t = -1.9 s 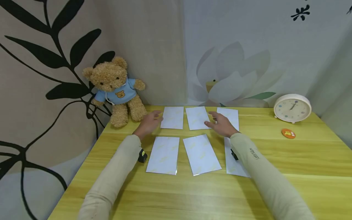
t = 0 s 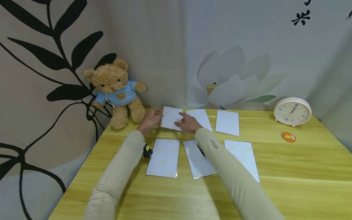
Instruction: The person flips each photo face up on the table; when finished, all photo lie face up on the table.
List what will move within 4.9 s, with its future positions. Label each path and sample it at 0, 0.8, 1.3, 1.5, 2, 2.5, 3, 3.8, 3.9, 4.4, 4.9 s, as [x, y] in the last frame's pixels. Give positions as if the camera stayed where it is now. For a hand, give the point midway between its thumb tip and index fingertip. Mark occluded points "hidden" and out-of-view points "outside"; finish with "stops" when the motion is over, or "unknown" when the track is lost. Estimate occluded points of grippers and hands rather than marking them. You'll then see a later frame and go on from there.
green monstera leaf photo: [172, 119] [175, 116] [176, 114] [176, 115] [172, 111] [172, 112] [172, 115] [171, 120] stops
left hand: [159, 112] [164, 110] [168, 110] [169, 109] [170, 106] [166, 112] [161, 113] [161, 116] stops

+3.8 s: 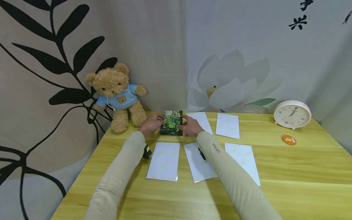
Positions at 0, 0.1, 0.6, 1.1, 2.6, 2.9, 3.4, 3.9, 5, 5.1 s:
salad bowl photo: [201, 120] [201, 120] [201, 120] [201, 120] [199, 121] [199, 119] [197, 115] [196, 113] [198, 122] [198, 122]
left hand: [162, 119] [162, 120] [162, 121] [162, 120] [186, 115] [190, 114] [195, 108] [195, 111] [185, 118] [186, 117]
right hand: [176, 120] [176, 121] [175, 121] [176, 120] [193, 119] [192, 115] [197, 108] [200, 110] [207, 117] [207, 117]

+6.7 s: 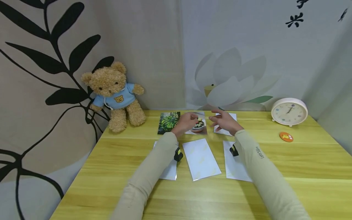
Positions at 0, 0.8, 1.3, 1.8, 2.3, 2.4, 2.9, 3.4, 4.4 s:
sunflower photo: [225, 124] [226, 123] [224, 122] [222, 118] [221, 118] [220, 118] [223, 110] [224, 120] [224, 124]
left hand: [195, 118] [218, 123] [212, 116] [216, 115] [219, 110] [219, 109] [214, 113] [210, 116] [208, 117]
right hand: [207, 114] [229, 120] [220, 118] [215, 114] [220, 108] [221, 107] [232, 108] [233, 114] [233, 116]

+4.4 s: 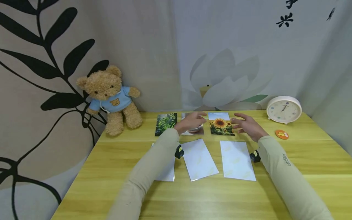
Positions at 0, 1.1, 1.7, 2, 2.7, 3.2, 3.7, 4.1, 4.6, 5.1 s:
yellow ginkgo leaf photo: [167, 170] [167, 170] [167, 170] [159, 161] [161, 154] [161, 151] [158, 152] [155, 153] [158, 149] [157, 152]
left hand: [204, 117] [149, 147] [150, 154] [151, 155] [148, 143] [152, 142] [157, 142] [157, 143] [152, 145] [148, 145]
right hand: [229, 115] [188, 140] [170, 154] [166, 155] [155, 150] [155, 147] [156, 146] [157, 142] [165, 140] [168, 146]

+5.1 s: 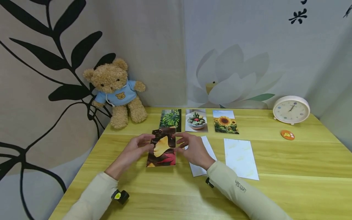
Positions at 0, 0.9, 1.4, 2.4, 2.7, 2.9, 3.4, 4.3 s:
croissant and coffee photo: [199, 160] [199, 160] [199, 160] [200, 154] [203, 152] [201, 151] [199, 154] [197, 145]
left hand: [152, 140] [157, 146] [162, 147] [184, 149] [185, 142] [190, 142] [196, 141] [190, 144]
right hand: [172, 142] [171, 149] [178, 149] [201, 152] [198, 148] [195, 147] [195, 143] [206, 139]

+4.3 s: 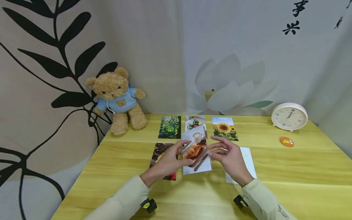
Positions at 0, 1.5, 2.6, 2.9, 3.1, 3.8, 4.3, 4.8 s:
croissant and coffee photo: [195, 150] [196, 161] stops
photo of colorful food on a plate: [246, 161] [246, 161] [246, 161] [246, 161] [246, 161] [241, 164] [240, 163] [234, 162]
left hand: [189, 150] [188, 154] [211, 160] [225, 160] [227, 157] [228, 157] [224, 152] [229, 150]
right hand: [205, 145] [202, 160] [216, 161] [235, 161] [242, 163] [241, 162] [234, 161] [228, 153]

